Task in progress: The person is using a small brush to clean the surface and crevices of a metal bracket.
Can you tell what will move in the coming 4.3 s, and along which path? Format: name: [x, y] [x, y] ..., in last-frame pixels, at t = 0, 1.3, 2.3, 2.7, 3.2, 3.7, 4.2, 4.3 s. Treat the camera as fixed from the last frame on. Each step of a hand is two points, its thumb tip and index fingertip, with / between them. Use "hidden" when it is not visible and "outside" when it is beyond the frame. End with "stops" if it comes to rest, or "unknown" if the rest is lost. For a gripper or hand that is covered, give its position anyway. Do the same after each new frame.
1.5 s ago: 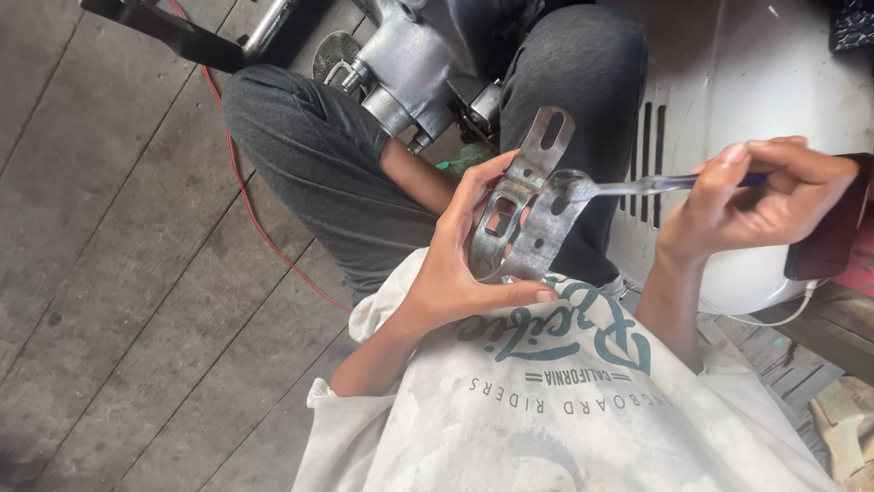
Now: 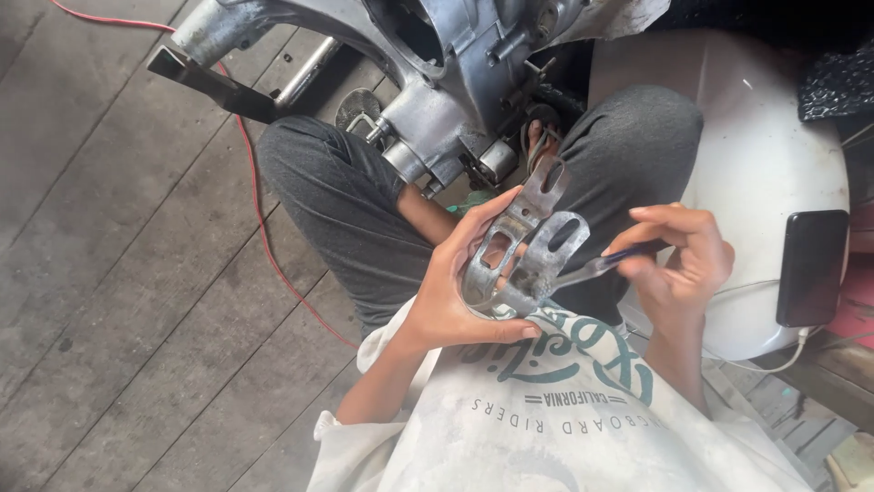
slotted U-shaped metal bracket: [522, 249] [513, 242] [513, 236] [512, 233] [507, 231] [505, 229] stops
small toothbrush with blue handle: [595, 268] [578, 282] [582, 253] [577, 252] [607, 224] [611, 218] [577, 265] [602, 230]
left hand: [535, 334]/[518, 195] [527, 316]/[516, 184] [523, 304]/[512, 182] [525, 303]/[509, 181] [524, 298]/[507, 176] [533, 294]/[498, 174] stops
right hand: [618, 262]/[641, 217] [608, 275]/[615, 261] [608, 254]/[617, 240] [610, 251]/[618, 234] [634, 226]/[647, 208] [627, 221]/[635, 213] [603, 246]/[612, 237] [627, 220]/[637, 212]

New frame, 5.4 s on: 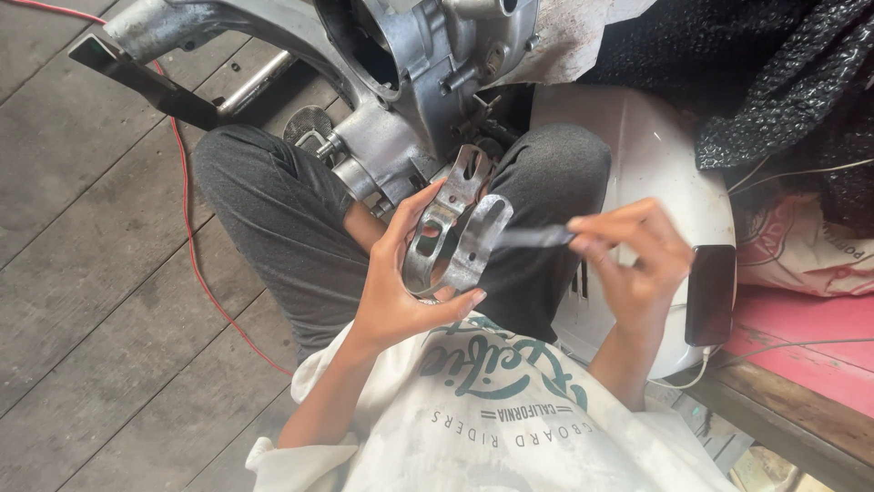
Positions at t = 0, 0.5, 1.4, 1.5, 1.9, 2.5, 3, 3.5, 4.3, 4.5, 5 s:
small toothbrush with blue handle: [549, 236] [566, 231] [557, 270] [575, 240] [559, 260] [560, 249] [554, 248] [540, 253] [537, 267] [544, 252] [553, 229]
right hand: [567, 234]/[577, 225] [576, 237]/[594, 220] [579, 265]/[592, 245] [591, 246]/[609, 230] [578, 264]/[593, 245] [573, 258]/[586, 239] [566, 252]/[580, 235] [558, 254]/[569, 239] [548, 252]/[561, 240] [554, 255]/[568, 242] [558, 234]/[576, 227]

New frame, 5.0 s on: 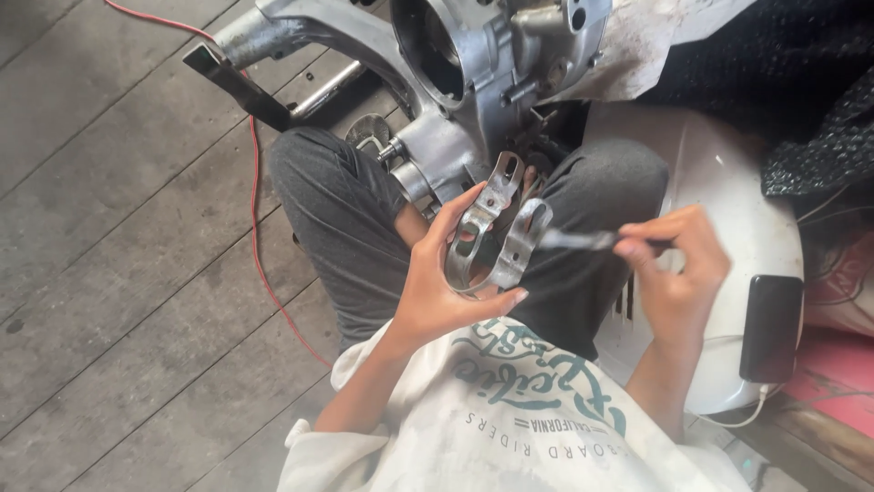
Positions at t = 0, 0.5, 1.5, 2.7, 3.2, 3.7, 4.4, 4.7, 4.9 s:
small toothbrush with blue handle: [601, 241] [566, 275] [555, 271] [558, 272] [562, 275] [560, 263] [565, 265] [565, 260] [573, 265]
right hand: [606, 246]/[626, 240] [579, 266]/[592, 254] [570, 265]/[584, 250] [567, 270]/[582, 254] [574, 275]/[582, 260] [570, 263]/[579, 251] [574, 265]/[583, 255] stops

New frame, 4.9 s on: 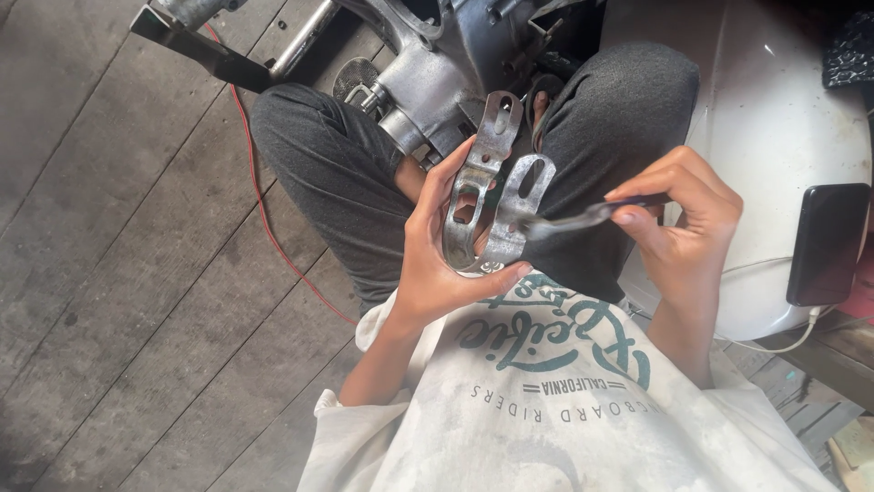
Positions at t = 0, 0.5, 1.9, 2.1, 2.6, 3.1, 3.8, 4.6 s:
small toothbrush with blue handle: [595, 215] [591, 221] [606, 196] [561, 256] [596, 198] [601, 209] [618, 185] [582, 216]
right hand: [598, 210]/[610, 197] [607, 215]/[606, 205] [608, 201]/[621, 188] [571, 254]/[584, 230] [602, 200]/[617, 194] [606, 211]/[618, 197] [619, 191]/[630, 184] [591, 212]/[605, 205]

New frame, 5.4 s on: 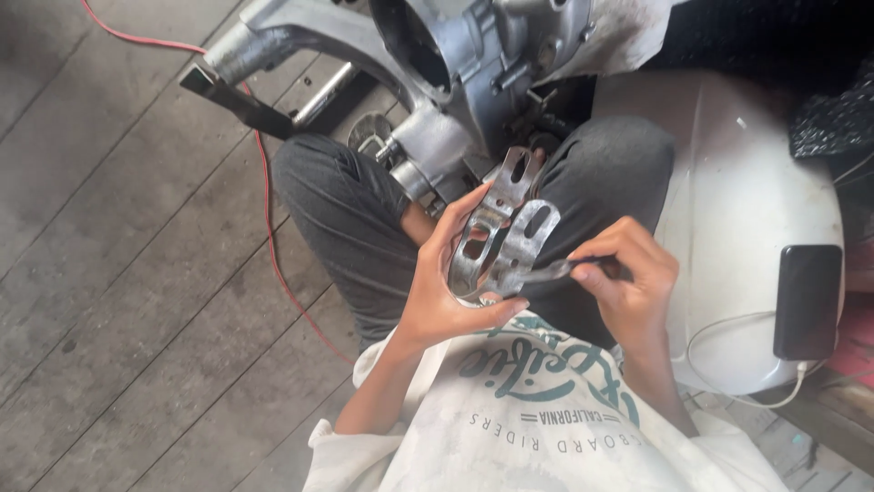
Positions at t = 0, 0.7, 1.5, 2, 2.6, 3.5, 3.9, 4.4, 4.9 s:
slotted U-shaped metal bracket: [500, 232] [495, 233] [502, 222] [503, 219] [504, 221] [499, 217] [482, 215] [481, 209] [491, 210]
small toothbrush with blue handle: [559, 269] [576, 235] [613, 230] [578, 267] [600, 236] [577, 247] [560, 250] [549, 271] [564, 253]
left hand: [529, 311]/[493, 185] [526, 305]/[492, 181] [523, 303]/[494, 165] [525, 297]/[501, 173] [530, 295]/[503, 173] [527, 292]/[493, 173] [515, 284]/[477, 172] [503, 274]/[477, 169] [506, 272]/[488, 168]
right hand: [570, 261]/[577, 255] [587, 234]/[586, 236] [630, 259]/[634, 240] [603, 279]/[597, 264] [626, 259]/[612, 244] [613, 262]/[595, 247] [594, 259]/[578, 248] [586, 279]/[573, 263] [596, 272]/[588, 253]

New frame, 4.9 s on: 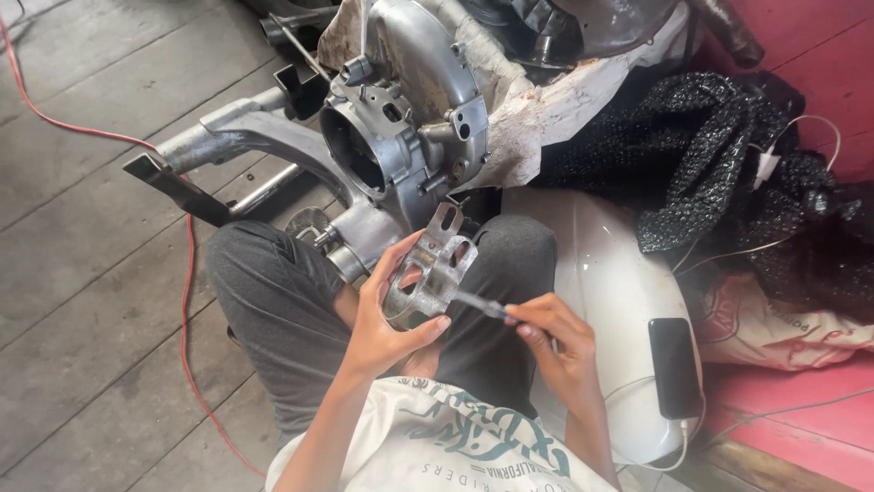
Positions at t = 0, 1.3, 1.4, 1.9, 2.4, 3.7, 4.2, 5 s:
slotted U-shaped metal bracket: [429, 271] [438, 274] [432, 272] [406, 267] [408, 269] [514, 264] [581, 313] [574, 397]
small toothbrush with blue handle: [492, 309] [508, 286] [492, 295] [449, 316] [455, 310] [543, 323] [591, 393] [631, 432]
left hand: [443, 324]/[425, 237] [444, 330]/[436, 235] [438, 331]/[430, 236] [416, 322]/[402, 229] [416, 319]/[400, 233] [507, 324]/[520, 226] [559, 361]/[587, 282] [566, 470]/[580, 355]
right hand: [518, 324]/[510, 308] [530, 315]/[521, 293] [515, 323]/[504, 304] [485, 326]/[470, 306] [493, 321]/[473, 298] [560, 335]/[569, 327] [608, 402]/[618, 402] [630, 429]/[648, 453]

